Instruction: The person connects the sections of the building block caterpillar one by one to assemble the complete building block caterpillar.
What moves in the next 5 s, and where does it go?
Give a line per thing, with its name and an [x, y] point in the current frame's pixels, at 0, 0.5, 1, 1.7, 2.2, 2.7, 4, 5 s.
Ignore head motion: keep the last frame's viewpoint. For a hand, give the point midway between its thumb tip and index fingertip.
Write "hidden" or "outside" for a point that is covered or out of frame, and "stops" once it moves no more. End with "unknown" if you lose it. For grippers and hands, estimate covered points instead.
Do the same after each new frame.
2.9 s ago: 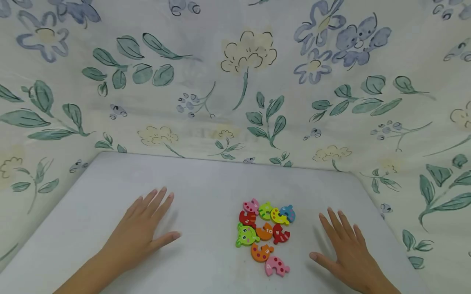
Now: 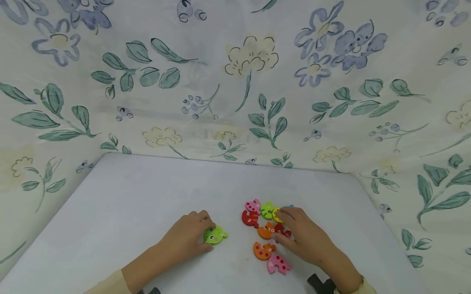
green caterpillar head block: [214, 235] [199, 234] [193, 235] stops
left hand: [208, 239] [194, 238] [189, 238] [189, 238] [189, 239] [189, 239] [189, 238] [189, 235]
right hand: [269, 227] [255, 223] [244, 222] [244, 223] [241, 225] stops

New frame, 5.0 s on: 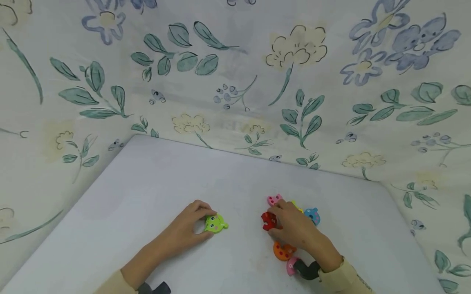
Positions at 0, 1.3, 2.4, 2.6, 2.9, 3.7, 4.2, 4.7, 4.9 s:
red number 2 block: [269, 220] [254, 219] [236, 220] [233, 220] [231, 220] [231, 221] [230, 225] [228, 229] [227, 230]
right hand: [263, 224] [249, 222] [230, 223] [227, 223] [225, 224] [225, 226] [225, 229] [235, 235] [247, 228]

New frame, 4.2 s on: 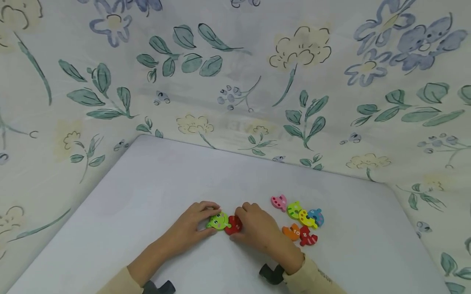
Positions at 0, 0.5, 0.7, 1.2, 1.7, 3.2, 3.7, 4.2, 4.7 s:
orange block with red dots: [285, 252] [285, 252] [285, 252] [285, 252] [285, 252] [279, 248] [275, 244] [258, 236] [242, 234]
left hand: [214, 221] [211, 218] [210, 216] [209, 216] stops
right hand: [229, 229] [238, 235] [250, 228] [284, 222] [285, 245] [268, 252] [263, 246] [247, 236] [231, 235]

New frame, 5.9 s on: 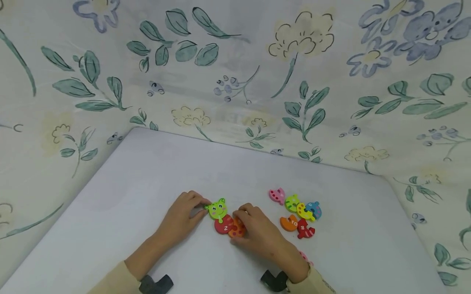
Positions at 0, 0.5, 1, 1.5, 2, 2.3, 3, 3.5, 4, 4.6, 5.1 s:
pink dotted number 4 block: [277, 195] [277, 195] [277, 195] [277, 195] [277, 195] [275, 195] [264, 210] [263, 212] [256, 216] [249, 218] [243, 219]
right hand: [226, 228] [226, 227] [231, 229] [239, 227] [257, 209] [267, 206] [252, 216] [257, 216] [251, 220] [244, 220] [237, 222]

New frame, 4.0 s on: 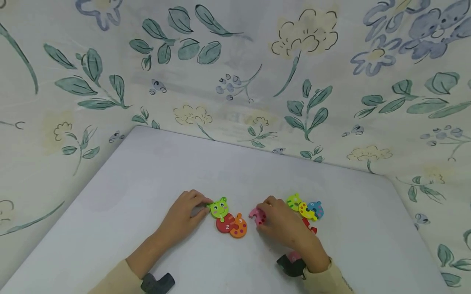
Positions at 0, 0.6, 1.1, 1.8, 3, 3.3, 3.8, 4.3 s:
pink dotted number 4 block: [258, 216] [250, 217] [244, 218] stops
left hand: [205, 208] [205, 208] [206, 208] [207, 209] [214, 214] [212, 211] stops
right hand: [253, 220] [245, 219] [238, 221] [236, 224] [274, 221] [283, 232] [291, 238] [293, 232]

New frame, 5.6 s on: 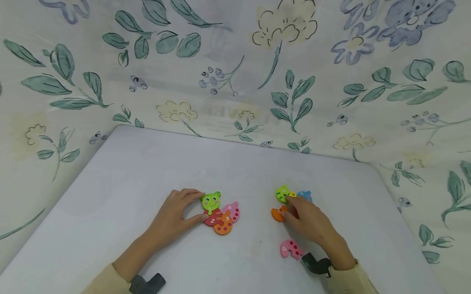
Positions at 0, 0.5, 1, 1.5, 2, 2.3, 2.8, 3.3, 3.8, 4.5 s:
green striped block: [283, 194] [275, 198] [272, 201] [267, 202] [265, 203] [264, 202] [262, 203] [255, 202] [245, 201] [240, 202]
right hand: [279, 207] [270, 211] [267, 202] [265, 204] [260, 206] [257, 206] [255, 206] [250, 206] [239, 204] [231, 206]

